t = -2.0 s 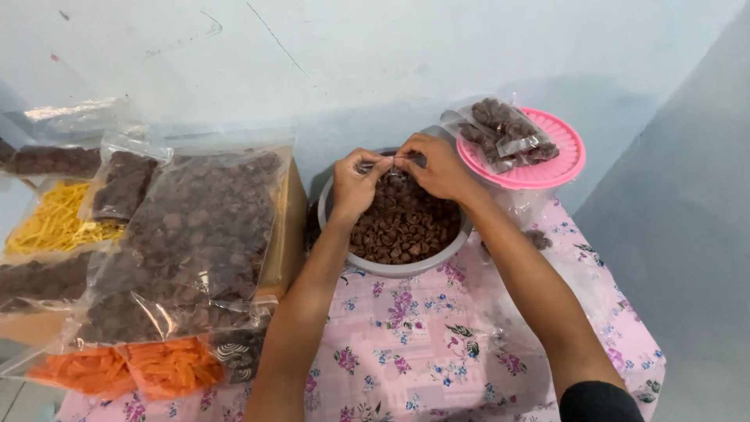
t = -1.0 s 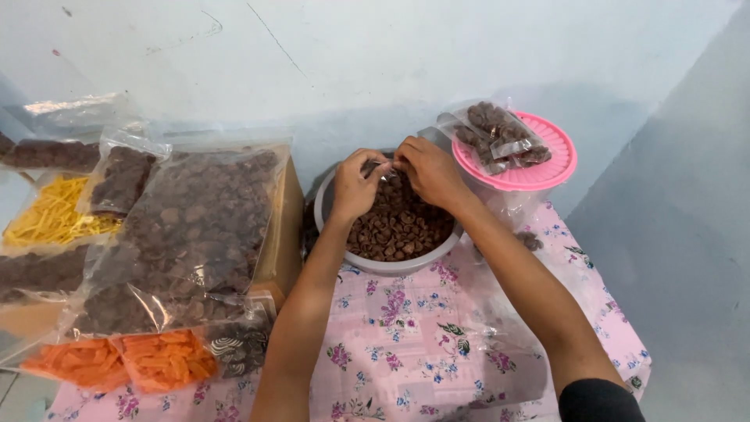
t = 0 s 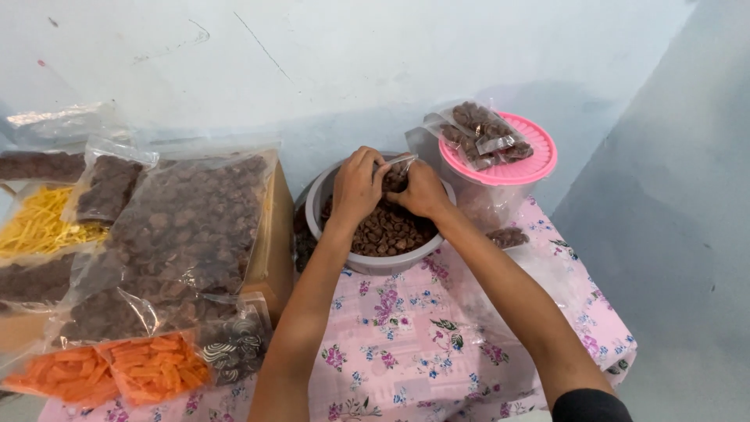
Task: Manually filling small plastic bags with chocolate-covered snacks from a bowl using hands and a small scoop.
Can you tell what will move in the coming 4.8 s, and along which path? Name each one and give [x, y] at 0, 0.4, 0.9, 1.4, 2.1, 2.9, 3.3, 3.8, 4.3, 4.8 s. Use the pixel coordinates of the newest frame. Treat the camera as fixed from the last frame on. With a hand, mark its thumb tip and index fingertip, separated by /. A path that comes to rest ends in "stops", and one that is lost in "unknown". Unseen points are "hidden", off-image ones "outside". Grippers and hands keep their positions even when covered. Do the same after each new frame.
small clear plastic snack bag: [396, 175] [394, 176] [399, 173] [382, 170] [355, 158] [360, 160] [364, 168] [357, 166] [350, 148] [179, 140]
left hand: [387, 163]/[382, 167] [390, 166]/[385, 167] [403, 167]/[396, 168] [409, 168]/[360, 128] [385, 165]/[347, 135] [387, 169]/[354, 132] [393, 174]/[364, 136] [374, 161]/[366, 146] [350, 111]/[348, 127] [153, 145]/[129, 151]
right hand: [377, 195]/[398, 173] [381, 197]/[392, 164] [390, 199]/[394, 174] [391, 179]/[401, 170] [364, 227]/[373, 218] [374, 223]/[375, 220] [389, 182]/[393, 179] [395, 176]/[388, 176] [389, 194]/[384, 192] [385, 195]/[380, 193]

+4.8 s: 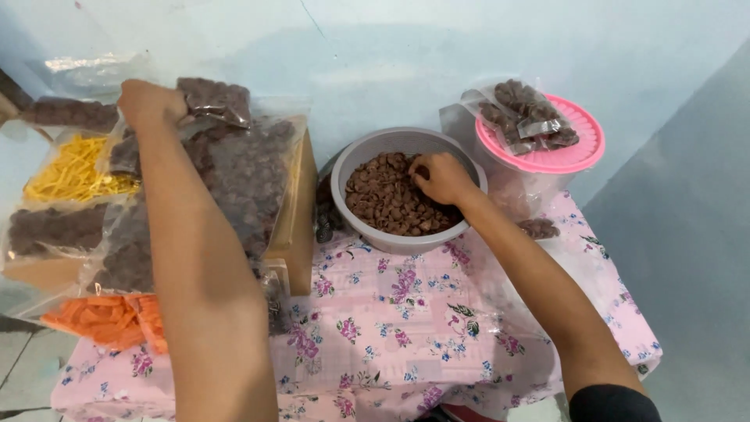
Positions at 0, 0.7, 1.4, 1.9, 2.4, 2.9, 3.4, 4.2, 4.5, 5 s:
small clear plastic snack bag: hidden hidden [541, 285] [511, 261] [453, 175] [405, 132] [418, 167] [407, 164] stops
left hand: [185, 106]/[161, 111] [322, 100]/[303, 51] [466, 191]/[470, 166] [431, 187]/[433, 161] [440, 179]/[444, 155] [416, 142]/[342, 90] [432, 192]/[422, 116] [413, 173]/[416, 126] [415, 180]/[417, 132] [415, 175]/[414, 126]
right hand: [416, 175]/[410, 173] [476, 222]/[488, 234] [518, 280]/[517, 263] [535, 257]/[532, 254] [468, 145]/[473, 129] [444, 136]/[461, 130] [432, 154]/[434, 143] [428, 180]/[439, 170] [423, 199]/[427, 196] [419, 201]/[424, 199]

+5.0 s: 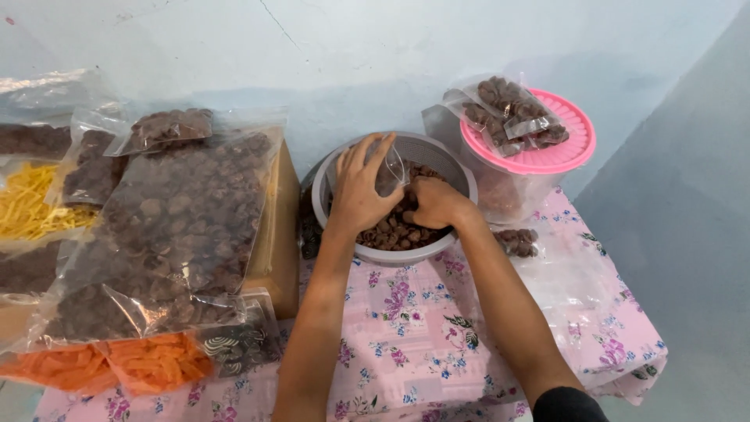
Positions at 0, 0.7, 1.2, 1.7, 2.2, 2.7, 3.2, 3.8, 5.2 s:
left hand: [400, 183]/[395, 131] [390, 185]/[393, 142] [396, 189]/[397, 148] [397, 193]/[403, 152] [399, 193]/[402, 152] [399, 196]/[403, 153] [398, 193]/[398, 153] [397, 184]/[394, 138] [406, 179]/[392, 129]
right hand: [406, 208]/[412, 206] [409, 192]/[406, 182] [419, 170]/[418, 152] [411, 168]/[410, 155] [407, 168]/[412, 153] [408, 175]/[402, 162] [412, 172]/[395, 158] [393, 221]/[397, 202] [403, 224]/[404, 208]

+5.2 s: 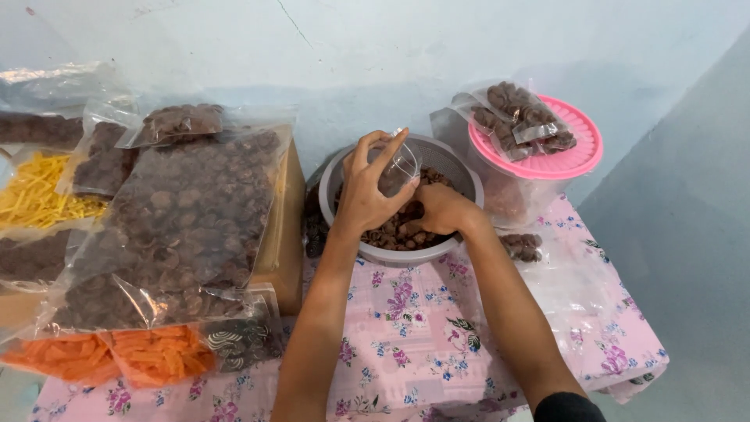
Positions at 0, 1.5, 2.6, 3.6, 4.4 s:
right hand: [411, 224]/[411, 209] [419, 175]/[418, 171] [421, 158]/[423, 143] [421, 159]/[423, 144] [423, 152]/[427, 146]

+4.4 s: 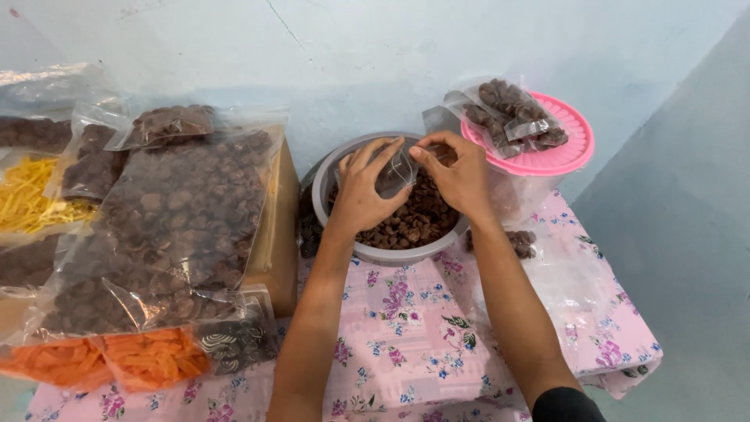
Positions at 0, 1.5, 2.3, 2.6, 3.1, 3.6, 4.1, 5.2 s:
left hand: [411, 186]/[403, 138] [398, 176]/[393, 127] [402, 182]/[399, 135] [402, 182]/[399, 135] [401, 178]/[391, 128] [404, 177]/[394, 128] [404, 178]/[393, 129] [398, 182]/[395, 135]
right hand: [415, 150]/[419, 144] [390, 232]/[387, 205] [390, 231]/[386, 210] [383, 234]/[380, 208] [383, 240]/[369, 218] [391, 226]/[384, 208] [373, 243]/[375, 213] [422, 161]/[421, 145]

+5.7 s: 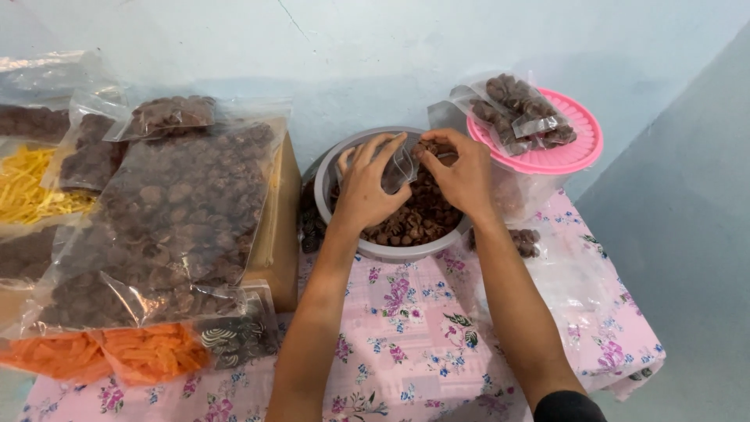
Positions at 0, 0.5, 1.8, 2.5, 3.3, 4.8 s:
left hand: [405, 182]/[406, 134] [408, 183]/[407, 134] [417, 187]/[409, 141] [417, 183]/[410, 133] [406, 165]/[389, 117] [401, 177]/[404, 131]
right hand: [424, 150]/[424, 136] [419, 153]/[418, 137] [416, 140]/[421, 129] [412, 147]/[421, 130] [411, 179]/[415, 171] [404, 220]/[400, 207]

